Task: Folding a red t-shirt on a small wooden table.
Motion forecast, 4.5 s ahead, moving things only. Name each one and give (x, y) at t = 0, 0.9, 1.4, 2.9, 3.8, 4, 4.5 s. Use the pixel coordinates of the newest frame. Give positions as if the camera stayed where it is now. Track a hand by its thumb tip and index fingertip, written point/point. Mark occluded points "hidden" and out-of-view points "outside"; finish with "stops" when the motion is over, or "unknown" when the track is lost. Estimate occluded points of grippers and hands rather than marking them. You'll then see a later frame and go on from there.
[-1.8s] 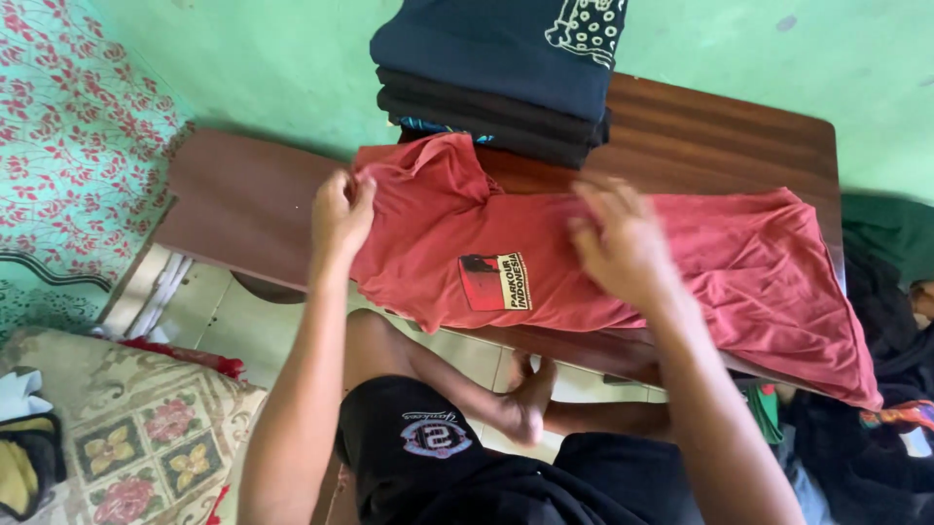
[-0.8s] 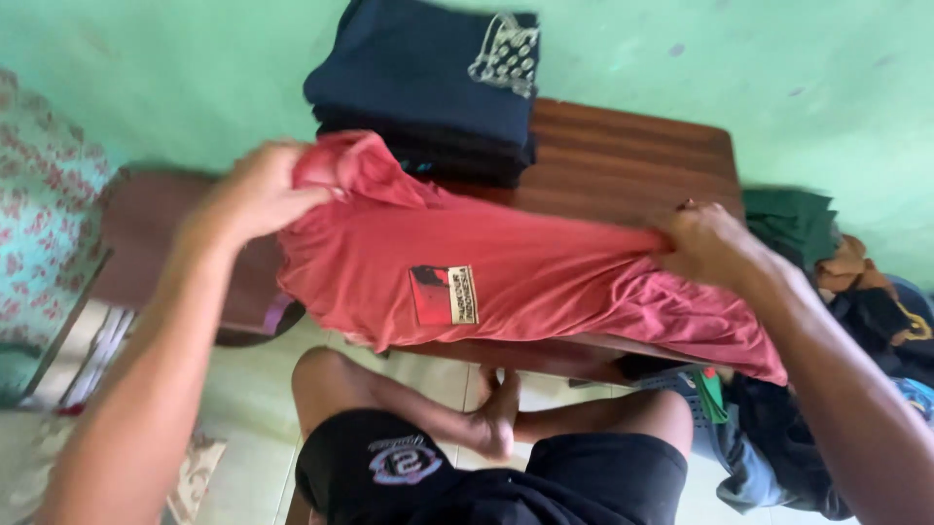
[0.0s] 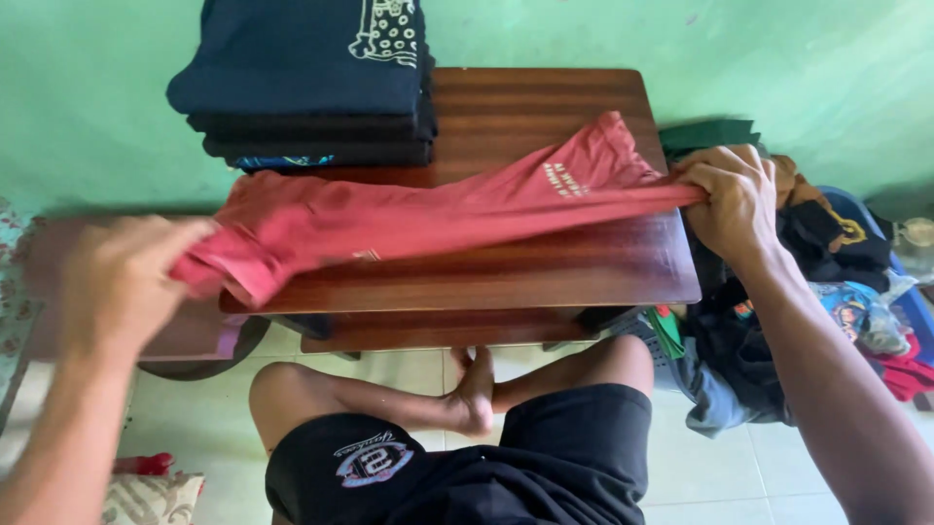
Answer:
red t-shirt: (430, 216) (448, 230) (432, 236) (452, 247) (436, 253) (434, 257) (442, 249)
left hand: (194, 265)/(220, 239) (291, 183)/(273, 184) (283, 185)/(267, 185) (366, 197)/(352, 189) (320, 215)/(292, 200) (306, 203)/(284, 192) (297, 201)/(275, 194)
right hand: (695, 197)/(678, 187) (641, 136)/(652, 132) (628, 220)/(645, 202) (637, 200)/(652, 211) (690, 257)/(701, 256) (676, 184)/(688, 193) (668, 149)/(678, 155)

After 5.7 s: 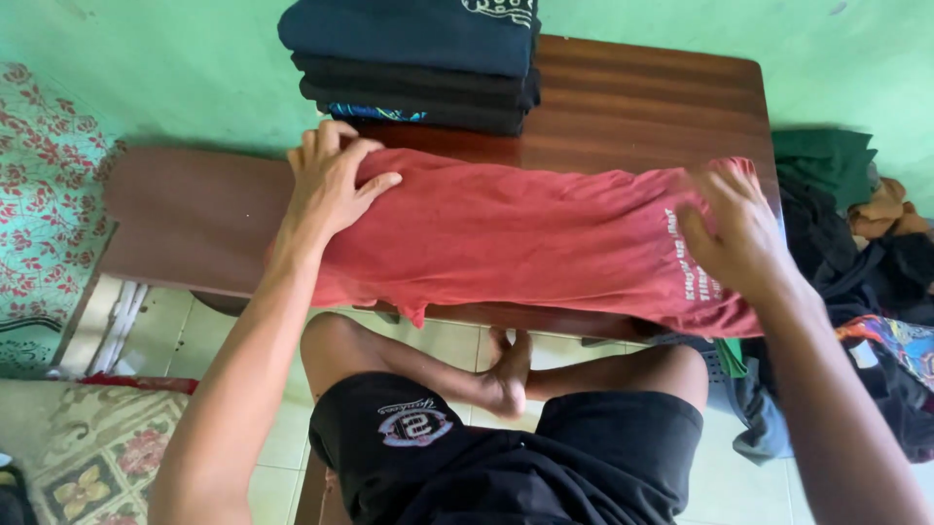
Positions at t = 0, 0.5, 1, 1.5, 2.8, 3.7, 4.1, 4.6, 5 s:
red t-shirt: (518, 241) (522, 205) (516, 195) (529, 206) (521, 205) (518, 206) (559, 208) (529, 213) (529, 213)
left hand: (392, 174)/(370, 143) (403, 140)/(376, 121) (380, 191)/(354, 143) (419, 201)/(402, 158) (312, 258)/(278, 233) (283, 246)/(274, 209) (328, 188)/(293, 172) (404, 167)/(380, 148) (454, 188)/(428, 147)
right hand: (687, 216)/(682, 194) (689, 140)/(703, 148) (561, 164)/(560, 133) (662, 251)/(677, 199) (527, 251)/(522, 207) (420, 290)/(382, 259) (451, 206)/(467, 173) (607, 173)/(604, 152) (705, 228)/(718, 194)

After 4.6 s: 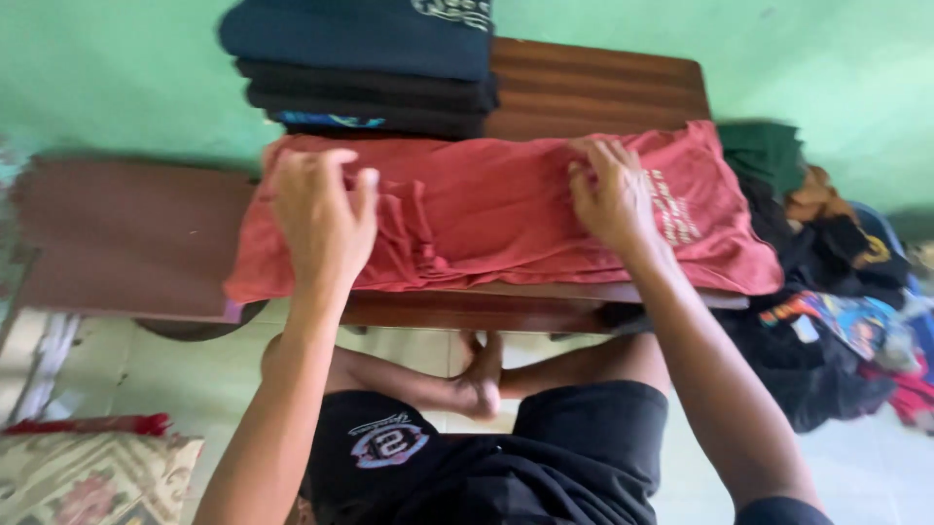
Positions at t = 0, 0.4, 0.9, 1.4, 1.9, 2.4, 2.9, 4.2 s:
red t-shirt: (496, 211) (496, 211) (526, 207) (526, 222) (513, 236) (490, 228) (497, 223) (489, 223)
left hand: (368, 177)/(340, 159) (421, 196)/(391, 155) (451, 201)/(431, 170) (547, 291)/(544, 281) (487, 202)/(486, 186) (426, 196)/(410, 172) (406, 199)/(390, 178) (407, 201)/(388, 181)
right hand: (571, 173)/(567, 152) (666, 222)/(676, 189) (696, 270)/(698, 260) (701, 293)/(702, 283) (740, 155)/(740, 137) (729, 133)/(751, 139) (776, 270)/(781, 278) (822, 226)/(806, 226)

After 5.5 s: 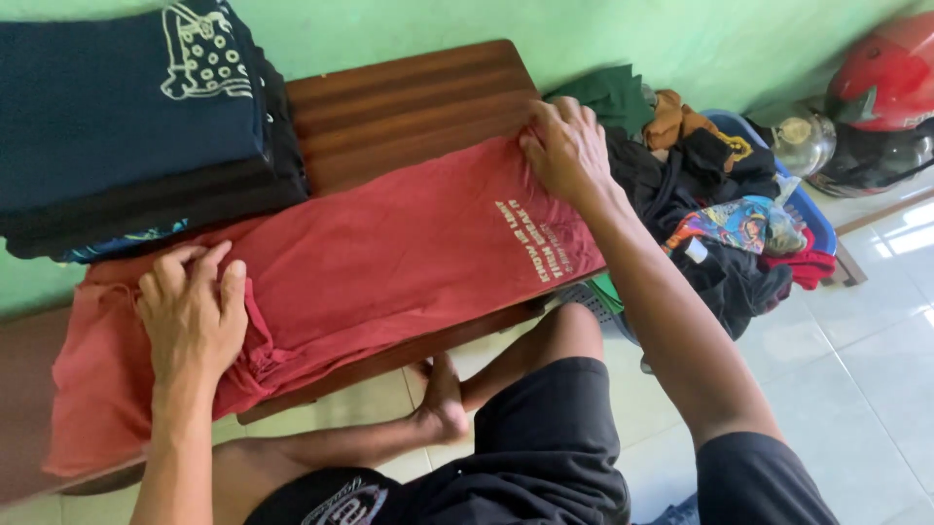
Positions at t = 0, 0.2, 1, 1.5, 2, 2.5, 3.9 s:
red t-shirt: (343, 284) (338, 289) (399, 257) (361, 266) (449, 240) (453, 238) (454, 230)
left hand: (241, 269)/(228, 248) (243, 272)/(224, 252) (109, 318)/(62, 330) (62, 312)/(54, 302) (353, 148)/(334, 139) (341, 271)/(271, 216) (300, 244)/(318, 254)
right hand: (529, 141)/(530, 111) (538, 130)/(547, 136) (300, 282)/(287, 229) (305, 246)/(296, 194) (477, 173)/(464, 166) (438, 222)/(443, 166) (458, 200)/(458, 172)

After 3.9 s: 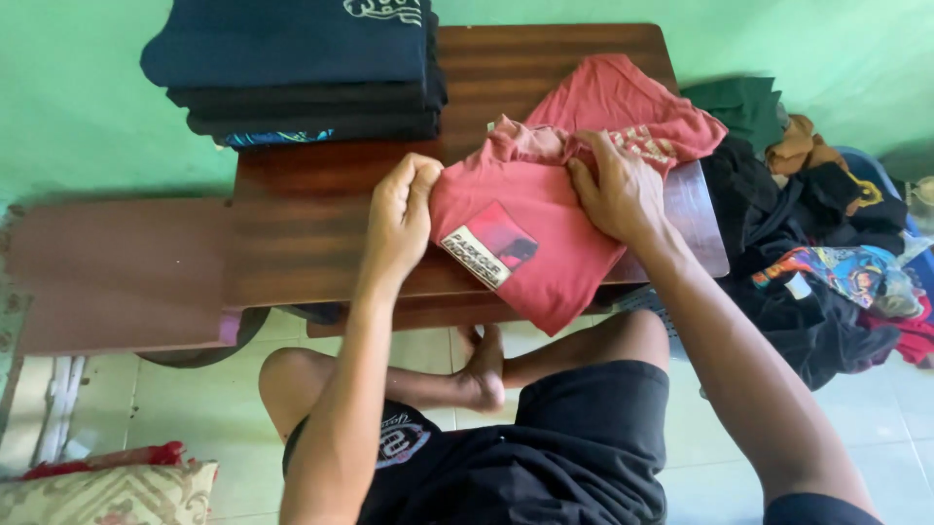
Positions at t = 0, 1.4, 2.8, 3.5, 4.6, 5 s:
red t-shirt: (562, 197) (572, 162) (557, 186) (563, 157) stops
left hand: (430, 173)/(438, 188) (427, 190)/(426, 193) (546, 120)/(537, 83) (509, 61)/(483, 30) (536, 95)/(513, 54) (537, 90)/(513, 50)
right hand: (574, 168)/(580, 140) (559, 279)/(555, 254) (560, 107)/(579, 75) (566, 79)/(603, 46) (554, 80)/(573, 41) (552, 78)/(573, 40)

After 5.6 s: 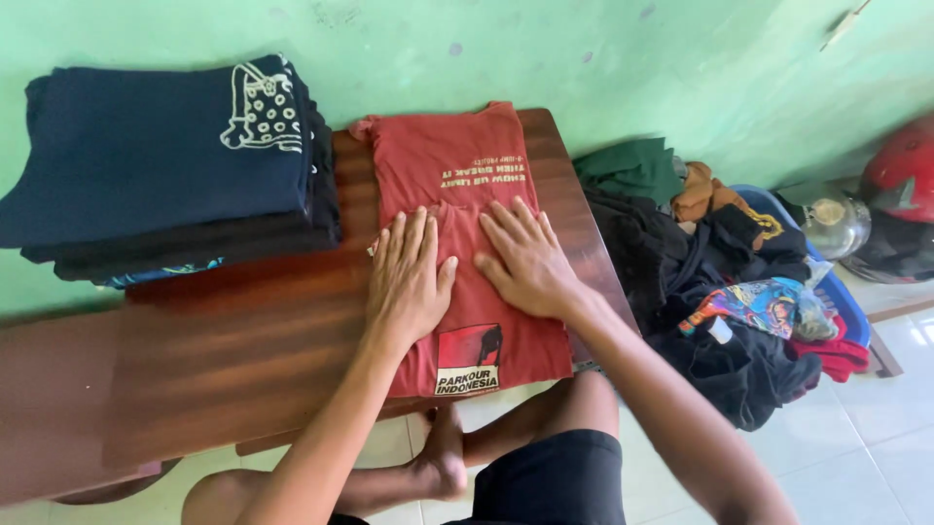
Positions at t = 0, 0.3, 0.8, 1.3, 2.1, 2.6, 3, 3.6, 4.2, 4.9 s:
red t-shirt: (464, 251) (464, 251) (464, 251) (470, 244) (487, 245) (460, 235) (462, 225) (462, 223) (457, 241) (457, 241)
left hand: (454, 255)/(429, 210) (448, 259)/(426, 215) (464, 301)/(449, 249) (442, 405)/(423, 305) (389, 232)/(392, 227) (382, 205)/(366, 203) (394, 301)/(378, 307) (375, 274)/(376, 279) (428, 235)/(398, 204) (433, 276)/(393, 243)
right hand: (484, 245)/(490, 200) (493, 253)/(497, 206) (526, 278)/(525, 231) (556, 384)/(539, 314) (556, 207)/(574, 184) (504, 171)/(526, 134) (553, 244)/(572, 257) (560, 234)/(559, 237) (521, 206)/(524, 180) (465, 213)/(479, 168)

